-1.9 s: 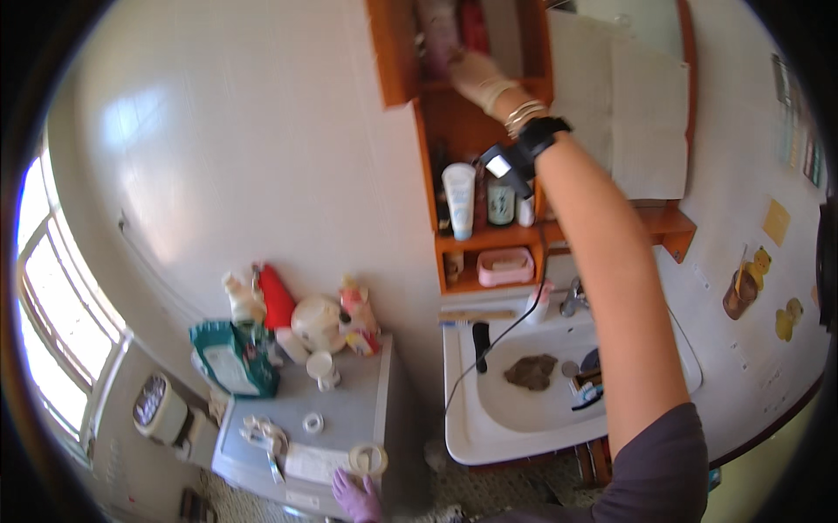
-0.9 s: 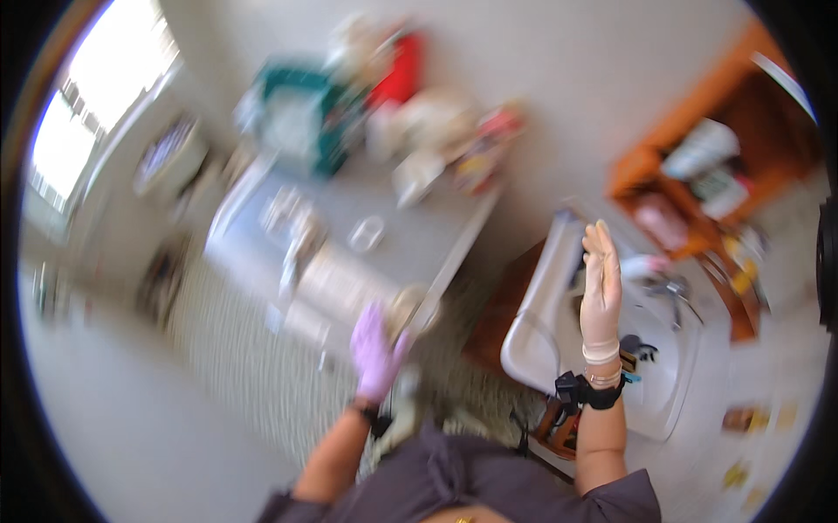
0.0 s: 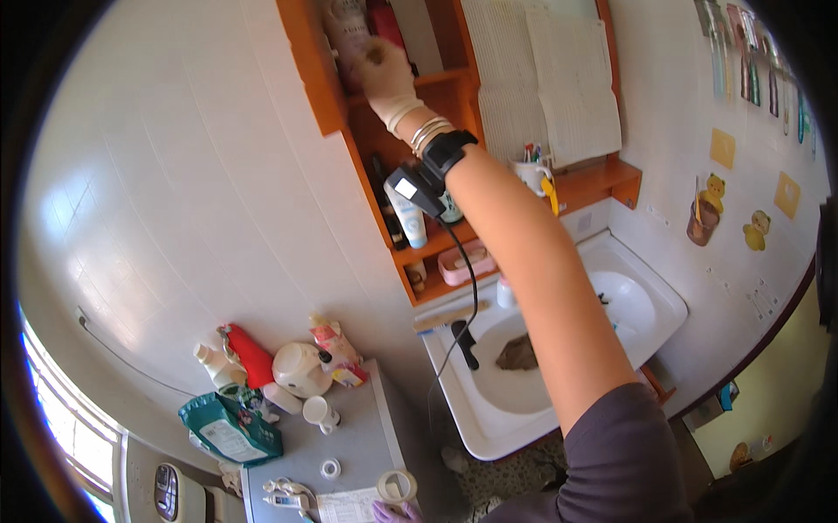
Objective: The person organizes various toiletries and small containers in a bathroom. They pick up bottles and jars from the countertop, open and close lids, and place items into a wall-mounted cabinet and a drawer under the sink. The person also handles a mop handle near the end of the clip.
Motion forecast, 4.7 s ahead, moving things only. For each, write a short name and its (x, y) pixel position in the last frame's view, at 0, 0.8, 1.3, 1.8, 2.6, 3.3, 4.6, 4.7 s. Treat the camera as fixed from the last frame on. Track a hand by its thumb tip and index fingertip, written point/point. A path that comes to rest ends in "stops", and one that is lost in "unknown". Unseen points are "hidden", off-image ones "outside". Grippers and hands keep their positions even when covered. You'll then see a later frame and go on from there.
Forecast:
small cosmetic jar: (375, 55) (481, 200) (540, 305) (437, 262) hidden hidden hidden hidden
left hand: (409, 504)/(375, 503) (402, 506)/(371, 503) (402, 505)/(368, 503) (408, 508)/(375, 504) (414, 501)/(377, 502) (414, 508)/(382, 504) (392, 496)/(363, 489) (387, 498)/(357, 491)

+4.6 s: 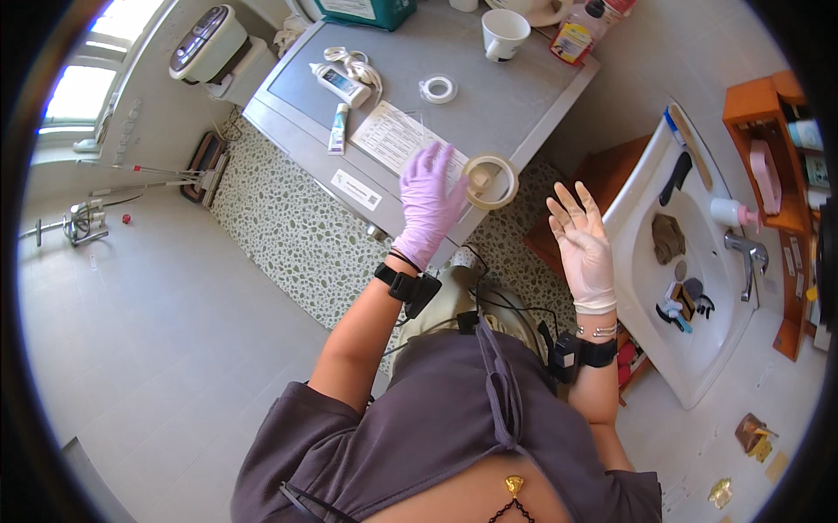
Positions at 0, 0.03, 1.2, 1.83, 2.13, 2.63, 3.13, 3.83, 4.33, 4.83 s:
white squeeze bottle with pointed nozzle: (342, 84) (342, 84) (348, 89) (306, 87) (605, 247) (736, 421) (746, 434) hidden hidden hidden
small toothpaste tube: (339, 129) (339, 129) (313, 82) (445, 133) (566, 206) (685, 357) (679, 351) (810, 251) hidden hidden
left hand: (462, 182)/(447, 145) (455, 177)/(437, 141) (334, 69)/(312, 88) (287, 73)/(306, 71) (556, 221)/(557, 197) (676, 354)/(673, 343) (673, 346)/(667, 334) (794, 256)/(802, 219) (805, 176)/(801, 141) unknown
right hand: (570, 228)/(575, 183) (568, 228)/(574, 183) (571, 209)/(562, 195) (596, 246)/(576, 225) (641, 294)/(613, 237) (730, 389)/(727, 368) (746, 409)/(751, 401) unknown

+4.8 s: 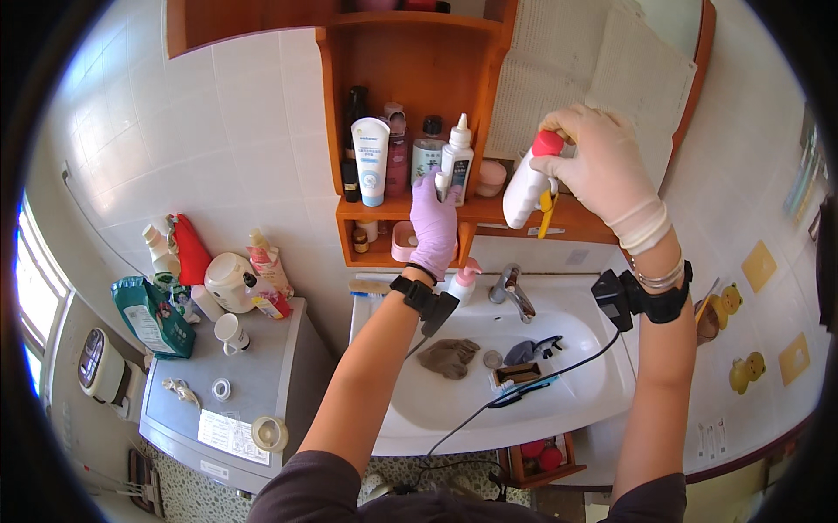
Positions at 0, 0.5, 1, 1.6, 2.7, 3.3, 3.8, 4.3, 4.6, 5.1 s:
white squeeze bottle with pointed nozzle: (456, 160) (457, 158) (456, 152) (460, 129) (460, 129) (460, 129) (460, 129) (449, 166) (450, 164) (456, 120)
white bottle with red cap: (529, 182) (535, 208) (522, 224) (462, 184) (450, 169) (444, 180) (402, 134) outside outside outside
small toothpaste tube: (441, 187) (441, 180) (445, 184) (413, 202) (435, 195) (423, 195) (377, 178) (385, 101) (391, 62) (400, 9)
left hand: (458, 186)/(441, 171) (455, 186)/(437, 180) (457, 189)/(437, 179) (428, 196)/(419, 190) (446, 196)/(431, 188) (440, 200)/(422, 182) (411, 176)/(386, 153) outside outside (398, 13)/(390, 2)
right hand: (542, 156)/(550, 136) (546, 186)/(553, 167) (531, 201)/(539, 178) (472, 156)/(466, 143) (465, 157)/(448, 124) (450, 165)/(437, 149) (422, 96)/(400, 63) (466, 150)/(457, 128) (463, 137)/(461, 128) (474, 90)/(479, 72)

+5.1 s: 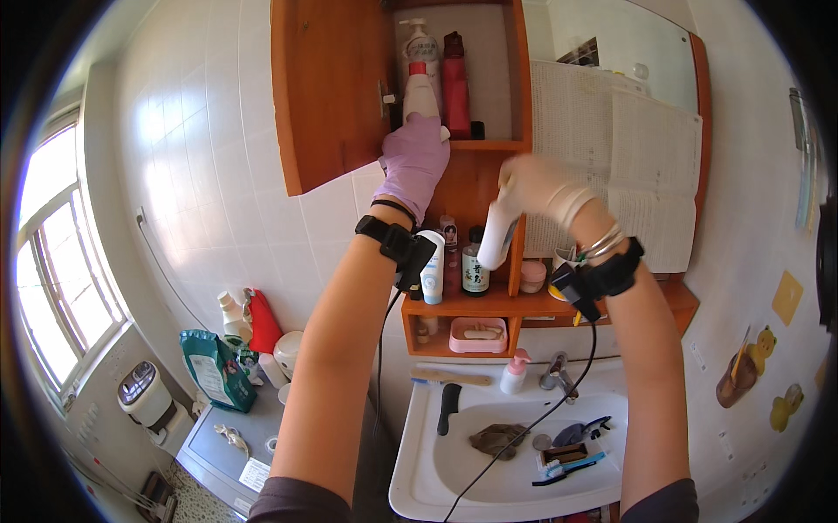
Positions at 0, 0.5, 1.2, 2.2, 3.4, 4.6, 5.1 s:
white squeeze bottle with pointed nozzle: (498, 229) (474, 91) (501, 105) (501, 113) (505, 116) hidden hidden
white bottle with red cap: (419, 101) (421, 101) (467, 93) (484, 115) (484, 115) hidden hidden
small toothpaste tube: (444, 133) (444, 138) hidden (408, 248) (455, 302) (472, 458) (570, 479)
large white tube with light blue cap: (431, 267) (431, 267) (431, 267) (431, 267) (466, 257) (500, 261) (500, 261)
left hand: (443, 138)/(435, 127) (442, 143)/(414, 126) (473, 121)/(459, 117) (425, 245)/(404, 229) (468, 303)/(453, 286) (460, 419)/(479, 422) (551, 482)/(557, 466)
right hand: (508, 204)/(512, 186) (474, 48)/(488, 30) (487, 87)/(492, 51) (503, 106)/(487, 78) (473, 225)/(481, 213) (504, 485)/(502, 458) (610, 481)/(602, 467)

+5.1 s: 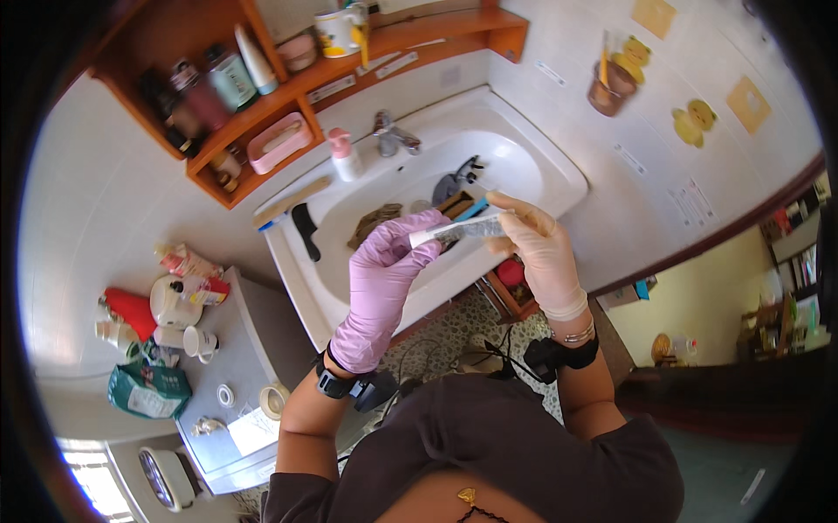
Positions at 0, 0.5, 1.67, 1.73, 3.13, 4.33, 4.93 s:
small toothpaste tube: (458, 231) (526, 234) (627, 88) (627, 88) hidden hidden hidden
left hand: (434, 245)/(428, 224) (505, 262)/(507, 228) (419, 302)/(407, 284) (417, 305)/(408, 291) (436, 305)/(402, 282) (451, 296)/(406, 279) (442, 294)/(403, 274)
right hand: (507, 215)/(489, 203) (579, 222)/(567, 185) (645, 72)/(644, 60) (637, 88)/(634, 74) (551, 301)/(545, 306) (519, 226)/(502, 233) (522, 238)/(518, 241)

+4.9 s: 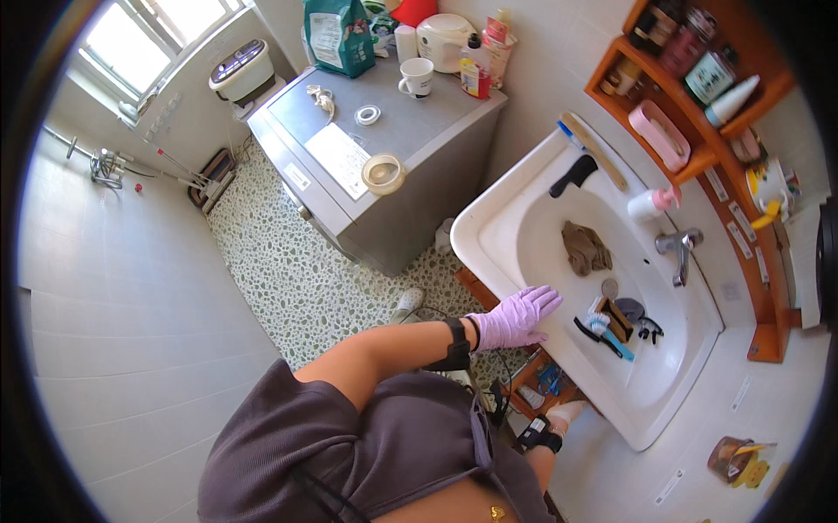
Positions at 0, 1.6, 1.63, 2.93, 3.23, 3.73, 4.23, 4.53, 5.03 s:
left hand: (543, 336)/(559, 292) (335, 264)/(331, 253) (335, 272)/(330, 260) (170, 333)/(174, 332) (165, 315)/(160, 311) (151, 287)/(153, 289) (153, 211)/(155, 213) (141, 154)/(146, 156) (130, 126)/(132, 130)
right hand: (589, 395)/(583, 389) (486, 217)/(515, 193) (488, 216)/(519, 192) (408, 288)/(419, 282) (354, 309)/(365, 313) (284, 217)/(288, 219) (240, 163)/(246, 174) (273, 171)/(272, 189) (218, 159)/(225, 173)

